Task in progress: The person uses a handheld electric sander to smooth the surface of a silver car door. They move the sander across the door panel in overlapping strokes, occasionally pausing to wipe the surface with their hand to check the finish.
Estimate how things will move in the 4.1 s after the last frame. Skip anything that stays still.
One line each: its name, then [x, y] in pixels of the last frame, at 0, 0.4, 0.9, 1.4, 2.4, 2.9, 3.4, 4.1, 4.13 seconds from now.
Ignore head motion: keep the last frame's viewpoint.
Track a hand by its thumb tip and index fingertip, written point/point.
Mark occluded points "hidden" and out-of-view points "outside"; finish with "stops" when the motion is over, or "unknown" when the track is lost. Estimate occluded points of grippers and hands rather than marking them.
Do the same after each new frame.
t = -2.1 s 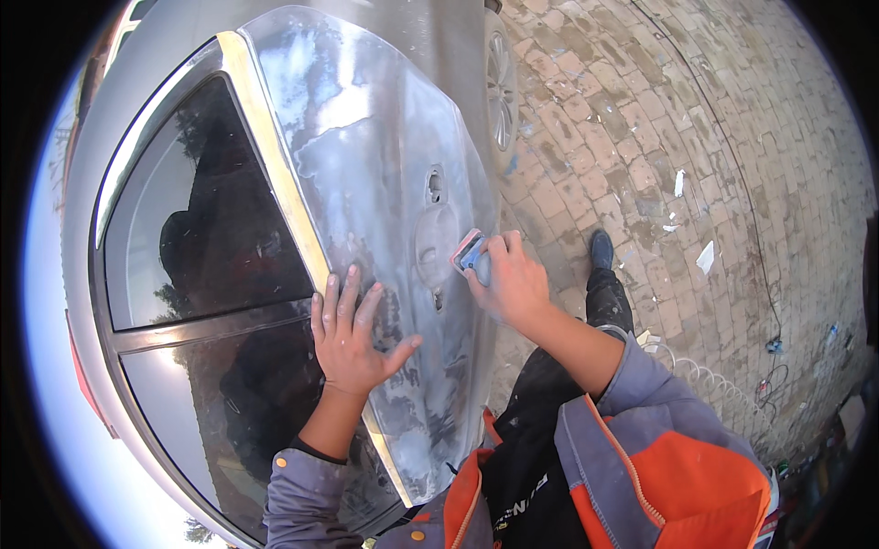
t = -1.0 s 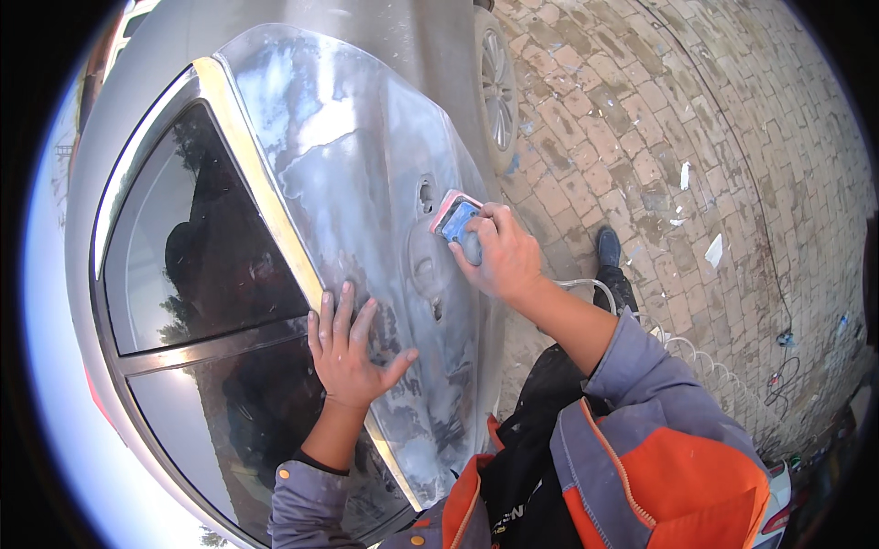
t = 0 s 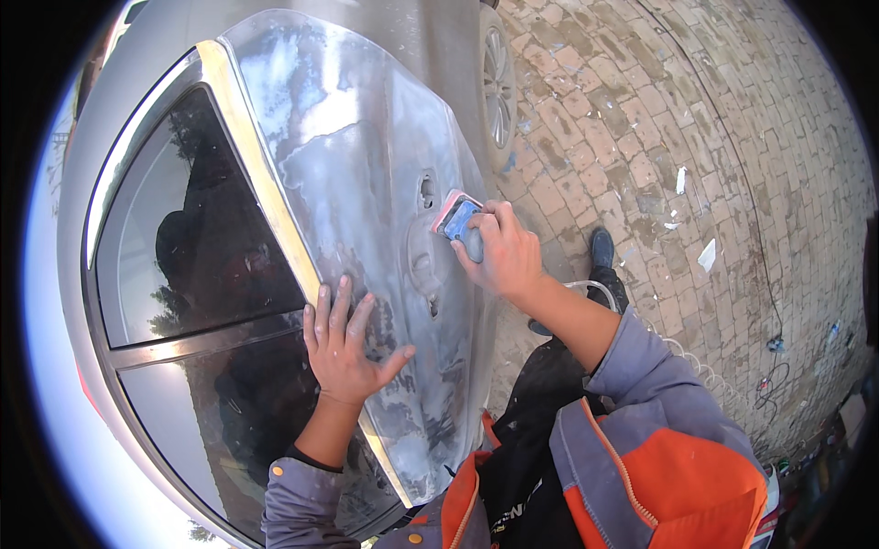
blue and gray handheld sander with pink pad: [461, 221] [470, 237] [460, 263] [460, 261] [461, 255] [431, 293] [426, 292] [415, 255] [411, 253]
right hand: [461, 244]/[476, 222] [470, 261]/[487, 238] [462, 284]/[477, 256] [461, 284]/[475, 254] [462, 279]/[477, 253] [433, 296]/[441, 274] [427, 297]/[435, 272] [416, 254]/[434, 238] [415, 255]/[433, 240]

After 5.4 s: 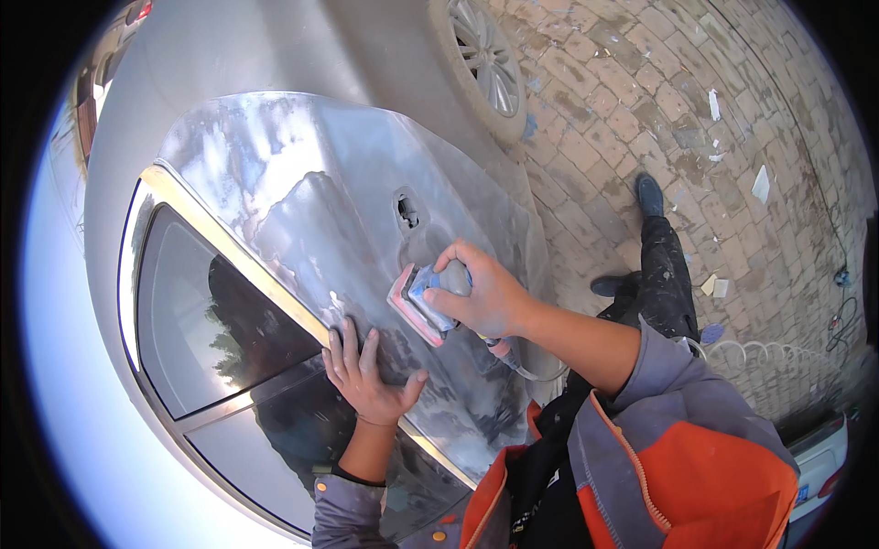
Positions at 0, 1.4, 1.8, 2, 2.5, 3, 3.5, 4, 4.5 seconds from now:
blue and gray handheld sander with pink pad: [430, 296] [457, 315] [457, 313] [449, 307] [461, 302] [461, 308] [446, 284] [453, 309] [463, 309]
right hand: [429, 295]/[442, 268] [462, 326]/[456, 295] [462, 322]/[458, 293] [459, 317]/[460, 290] [468, 317]/[463, 285] [471, 320]/[465, 292] [448, 291]/[454, 263] [461, 320]/[457, 290] [476, 322]/[468, 292]

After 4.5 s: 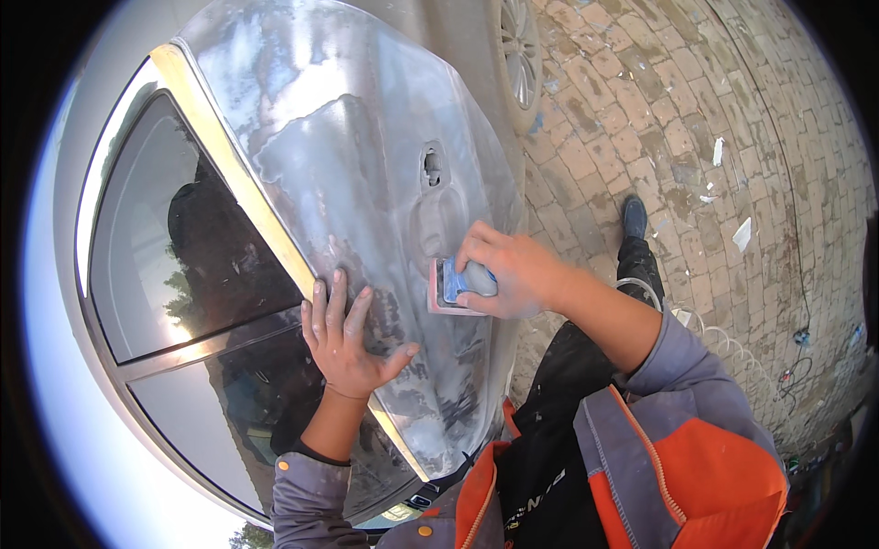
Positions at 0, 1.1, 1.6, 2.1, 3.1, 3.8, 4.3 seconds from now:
blue and gray handheld sander with pink pad: [457, 284] [454, 284] [460, 278] [435, 263] [414, 203] [413, 180] [412, 201]
right hand: [469, 300]/[467, 268] [465, 304]/[465, 273] [470, 299]/[470, 270] [439, 283]/[454, 248] [416, 213]/[447, 195] [415, 176]/[442, 169] [417, 182]/[451, 171]

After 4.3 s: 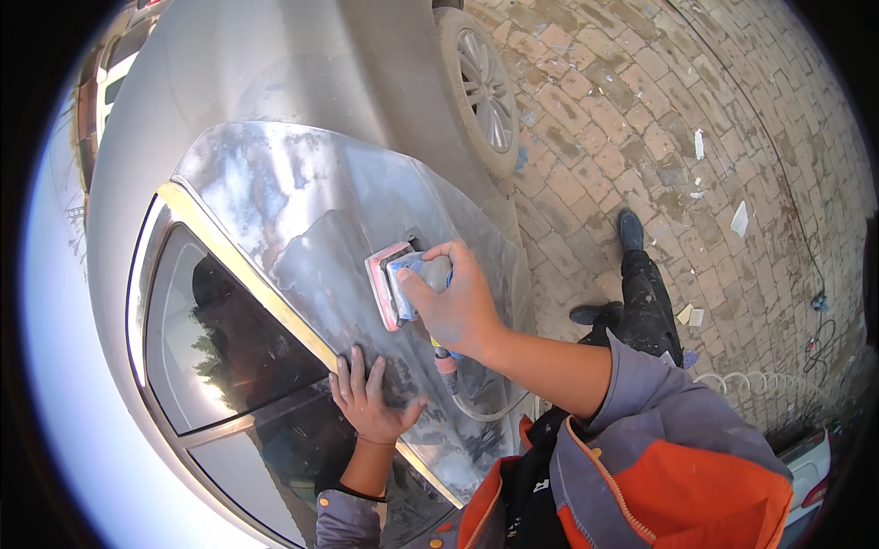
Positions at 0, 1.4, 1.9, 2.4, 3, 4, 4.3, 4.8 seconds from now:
blue and gray handheld sander with pink pad: [405, 280] [459, 245] [457, 246] [455, 238] [458, 239] [452, 230] [451, 224] [448, 217]
right hand: [406, 264]/[433, 248] [455, 258]/[477, 235] [454, 257]/[477, 232] [454, 251]/[475, 223] [457, 253]/[477, 223] [455, 248]/[471, 220] [456, 247]/[469, 218] [454, 240]/[459, 214]

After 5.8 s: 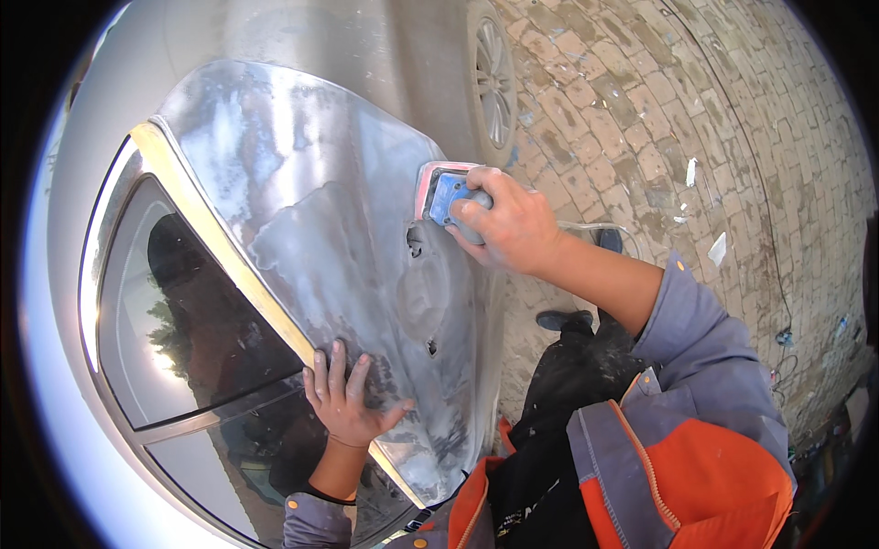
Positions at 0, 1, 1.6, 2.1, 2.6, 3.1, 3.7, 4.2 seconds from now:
blue and gray handheld sander with pink pad: [450, 198] [444, 203] [443, 203] [446, 202] [452, 218] [464, 255] [458, 254] [454, 249]
right hand: [456, 232]/[456, 212] [456, 236]/[456, 216] [456, 235]/[457, 215] [454, 235]/[455, 214] [458, 246]/[467, 223] [465, 276]/[480, 249] [453, 258]/[481, 241] [449, 249]/[481, 235]

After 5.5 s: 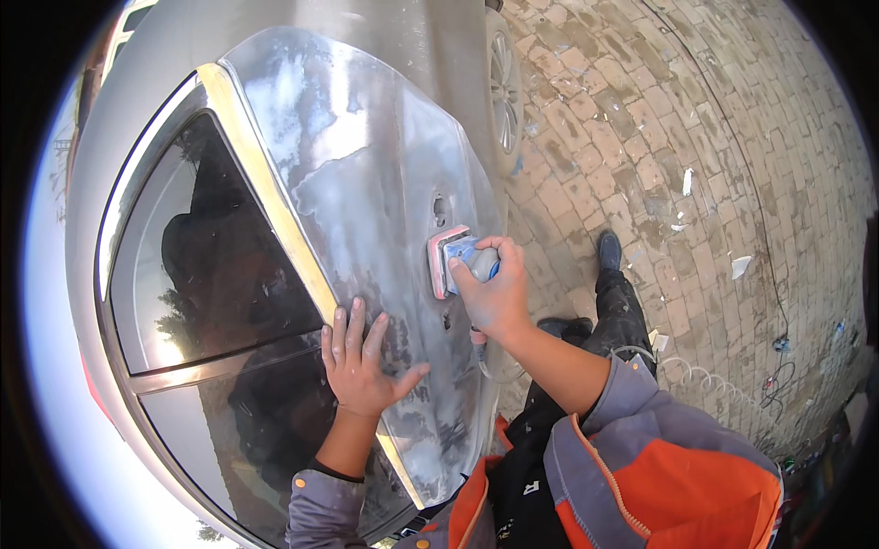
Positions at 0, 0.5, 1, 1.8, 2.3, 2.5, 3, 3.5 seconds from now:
blue and gray handheld sander with pink pad: [460, 261] [463, 254] [459, 252] [461, 246] [447, 272] [435, 269] [426, 254] [429, 262]
left hand: [426, 362]/[379, 316] [427, 361]/[379, 316] [427, 362]/[378, 315] [428, 361]/[380, 316] [424, 361]/[376, 316] [418, 364]/[370, 321] [414, 370]/[368, 328] [414, 371]/[367, 329]
right hand: [458, 265]/[482, 248] [456, 256]/[482, 240] [454, 254]/[480, 237] [451, 255]/[477, 240] [445, 280]/[464, 259] [437, 284]/[456, 255] [426, 268]/[450, 243] [429, 281]/[451, 253]

